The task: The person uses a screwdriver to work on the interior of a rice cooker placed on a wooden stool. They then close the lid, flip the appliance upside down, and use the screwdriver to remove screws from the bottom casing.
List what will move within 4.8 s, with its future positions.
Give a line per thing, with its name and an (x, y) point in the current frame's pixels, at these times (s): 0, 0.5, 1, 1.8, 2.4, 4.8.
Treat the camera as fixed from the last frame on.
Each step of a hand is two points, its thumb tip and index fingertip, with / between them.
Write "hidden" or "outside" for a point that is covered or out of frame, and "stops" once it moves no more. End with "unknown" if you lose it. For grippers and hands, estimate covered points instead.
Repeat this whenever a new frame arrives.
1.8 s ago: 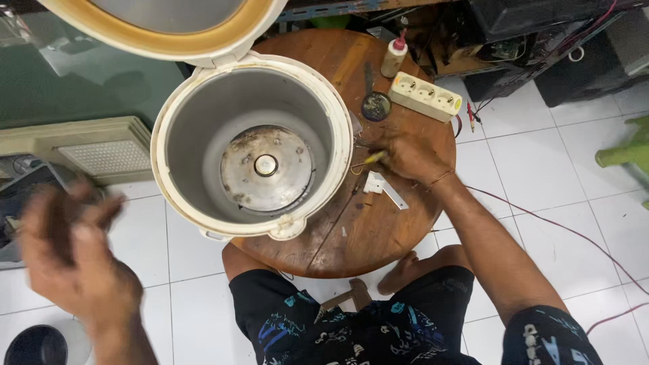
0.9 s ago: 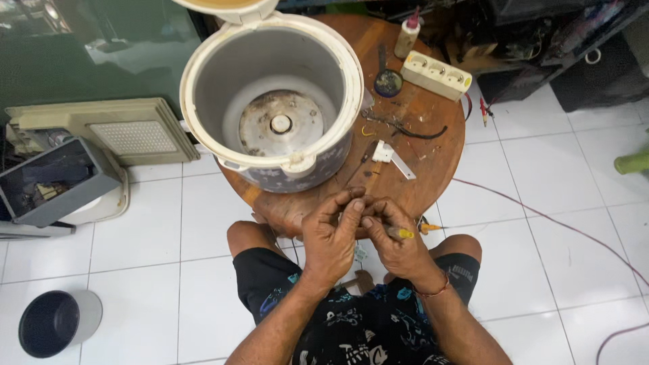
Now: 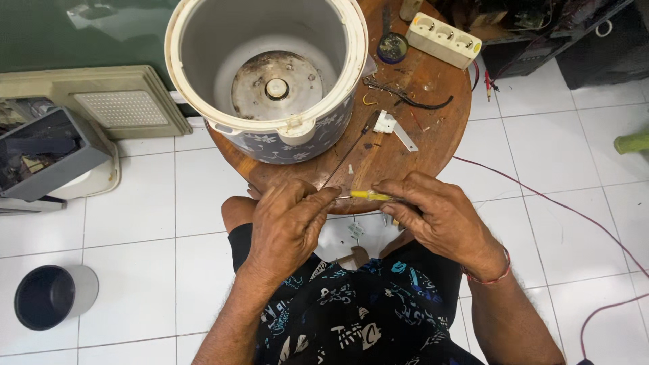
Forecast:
yellow and clear tester screwdriver: (367, 195) (356, 203) (321, 257) (224, 196) (182, 160) hidden
grey power cord with plug: hidden hidden (215, 158) (233, 198) (209, 165) (453, 31)
left hand: (329, 207)/(338, 198) (324, 214)/(332, 204) (319, 258)/(314, 244) (230, 188)/(255, 203) (202, 164)/(219, 166) unknown
right hand: (384, 207)/(376, 192) (374, 214)/(363, 199) (325, 271)/(326, 257) (313, 266)/(307, 245) (248, 246)/(251, 194) (451, 23)/(453, 24)

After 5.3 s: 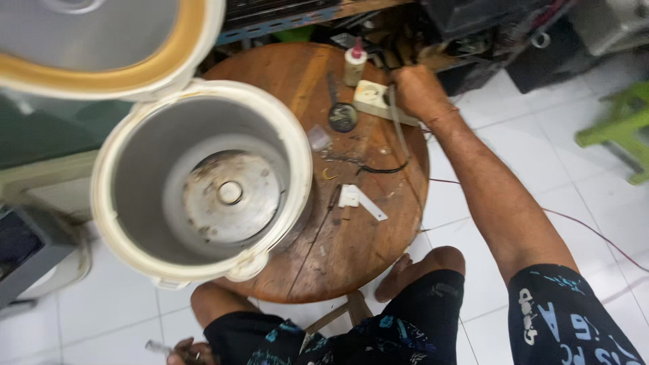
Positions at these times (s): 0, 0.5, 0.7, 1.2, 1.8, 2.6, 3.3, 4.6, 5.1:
yellow and clear tester screwdriver: (167, 351) outside (263, 352) outside (384, 291) (424, 277) (384, 226) (284, 277) (368, 229)
left hand: outside/(191, 347) outside outside/(277, 359) outside outside/(188, 345) (118, 363)/(75, 327) (130, 315)/(162, 246) (62, 229)/(127, 191) (115, 302)/(130, 269)
right hand: (398, 92)/(394, 91) (415, 104)/(412, 66) (357, 345)/(334, 287) outside (396, 273)/(389, 233) (440, 254)/(422, 230) (383, 224)/(375, 197) (285, 286)/(279, 236) (361, 246)/(354, 237)

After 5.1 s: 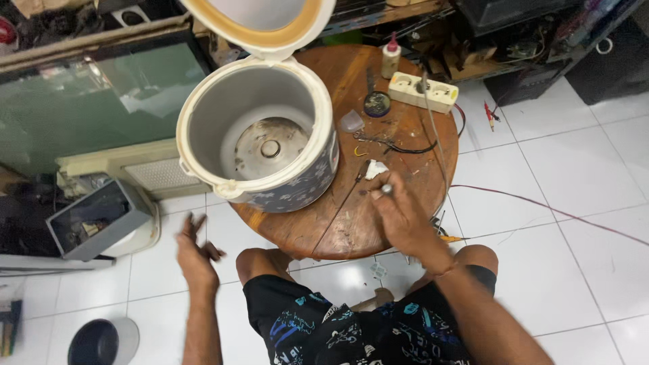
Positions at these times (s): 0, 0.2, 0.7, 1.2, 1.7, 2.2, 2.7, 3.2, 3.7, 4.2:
yellow and clear tester screwdriver: (384, 190) (364, 164) (235, 97) (240, 104) (250, 110) (237, 113) (232, 125) (233, 149) (260, 134) (272, 124)
left hand: (178, 239)/(191, 219) (232, 265)/(224, 260) (262, 258)/(248, 256) (256, 260)/(242, 257) stops
right hand: (376, 202)/(372, 198) (344, 183)/(336, 160) (226, 95)/(215, 63) (238, 95)/(237, 83) (249, 93)/(253, 92) (241, 101)/(240, 93) (235, 115)/(234, 108) (236, 143)/(237, 135) (267, 126)/(263, 120) (277, 120)/(276, 112)

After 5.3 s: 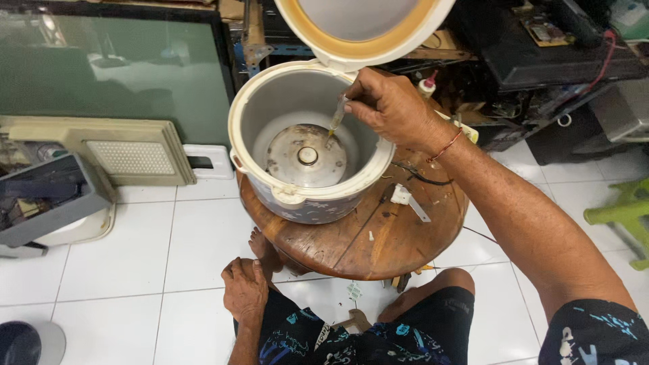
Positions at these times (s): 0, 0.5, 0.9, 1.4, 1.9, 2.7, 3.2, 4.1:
yellow and clear tester screwdriver: (337, 118) (317, 115) (319, 118) (306, 115) (295, 124) (289, 136) (326, 44) outside
right hand: (347, 112)/(351, 103) (320, 104)/(326, 101) (326, 104)/(330, 99) (310, 102)/(320, 98) (297, 114)/(306, 109) (291, 124)/(301, 118) (341, 43)/(340, 35) outside

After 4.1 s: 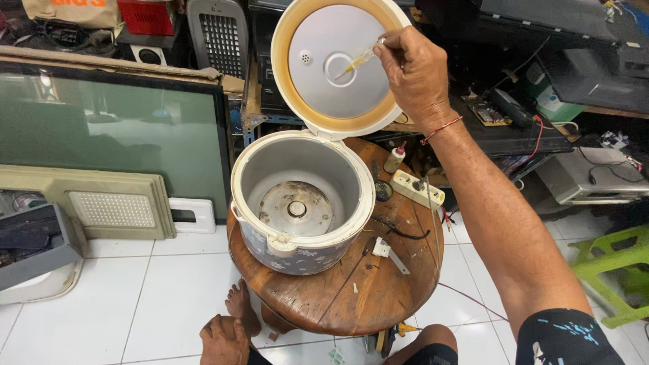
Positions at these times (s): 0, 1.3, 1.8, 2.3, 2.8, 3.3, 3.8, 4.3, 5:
yellow and clear tester screwdriver: (358, 62) (318, 178) (311, 172) (413, 291) (360, 351) outside outside outside outside
grey power cord with plug: (421, 185) (421, 185) (421, 185) (421, 185) (423, 185) (416, 186) (411, 198) (416, 201) (431, 194)
cream three-socket power strip: (417, 190) (417, 190) (417, 190) (417, 190) (417, 190) (410, 189) (409, 198) (414, 203) (419, 202)
left hand: (240, 324)/(218, 318) (239, 325)/(221, 320) (240, 325)/(220, 321) outside/(326, 345) (363, 361)/(357, 332) outside/(300, 350) outside/(296, 362) outside outside
right hand: (380, 51)/(387, 53) (322, 166)/(331, 164) (319, 163)/(325, 161) (429, 283)/(427, 276) (404, 201)/(409, 200) (417, 185)/(422, 188) (411, 225)/(410, 211) (413, 214)/(421, 202) (433, 195)/(431, 189)

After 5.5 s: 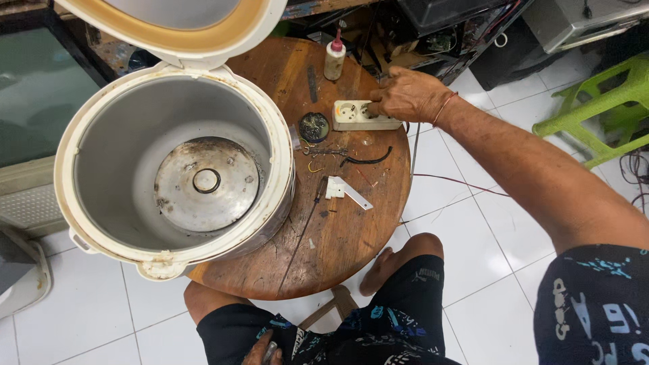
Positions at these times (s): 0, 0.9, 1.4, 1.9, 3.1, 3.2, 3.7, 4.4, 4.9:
yellow and clear tester screwdriver: (269, 352) (278, 345) outside (174, 145) (169, 166) (176, 165) (173, 182) outside outside
grey power cord with plug: (371, 109) (373, 113) (360, 124) stops
left hand: (283, 347)/(273, 328) (285, 341)/(274, 324) outside/(246, 343) (202, 339)/(152, 334) (230, 310)/(195, 306) (230, 309)/(195, 306) (230, 310)/(196, 306) (231, 307)/(193, 305) (233, 305)/(195, 302)
right hand: (386, 110)/(377, 114) (377, 110)/(376, 117) outside (166, 129)/(167, 118) (159, 152)/(161, 140) (171, 158)/(172, 148) (167, 176)/(171, 159) outside outside

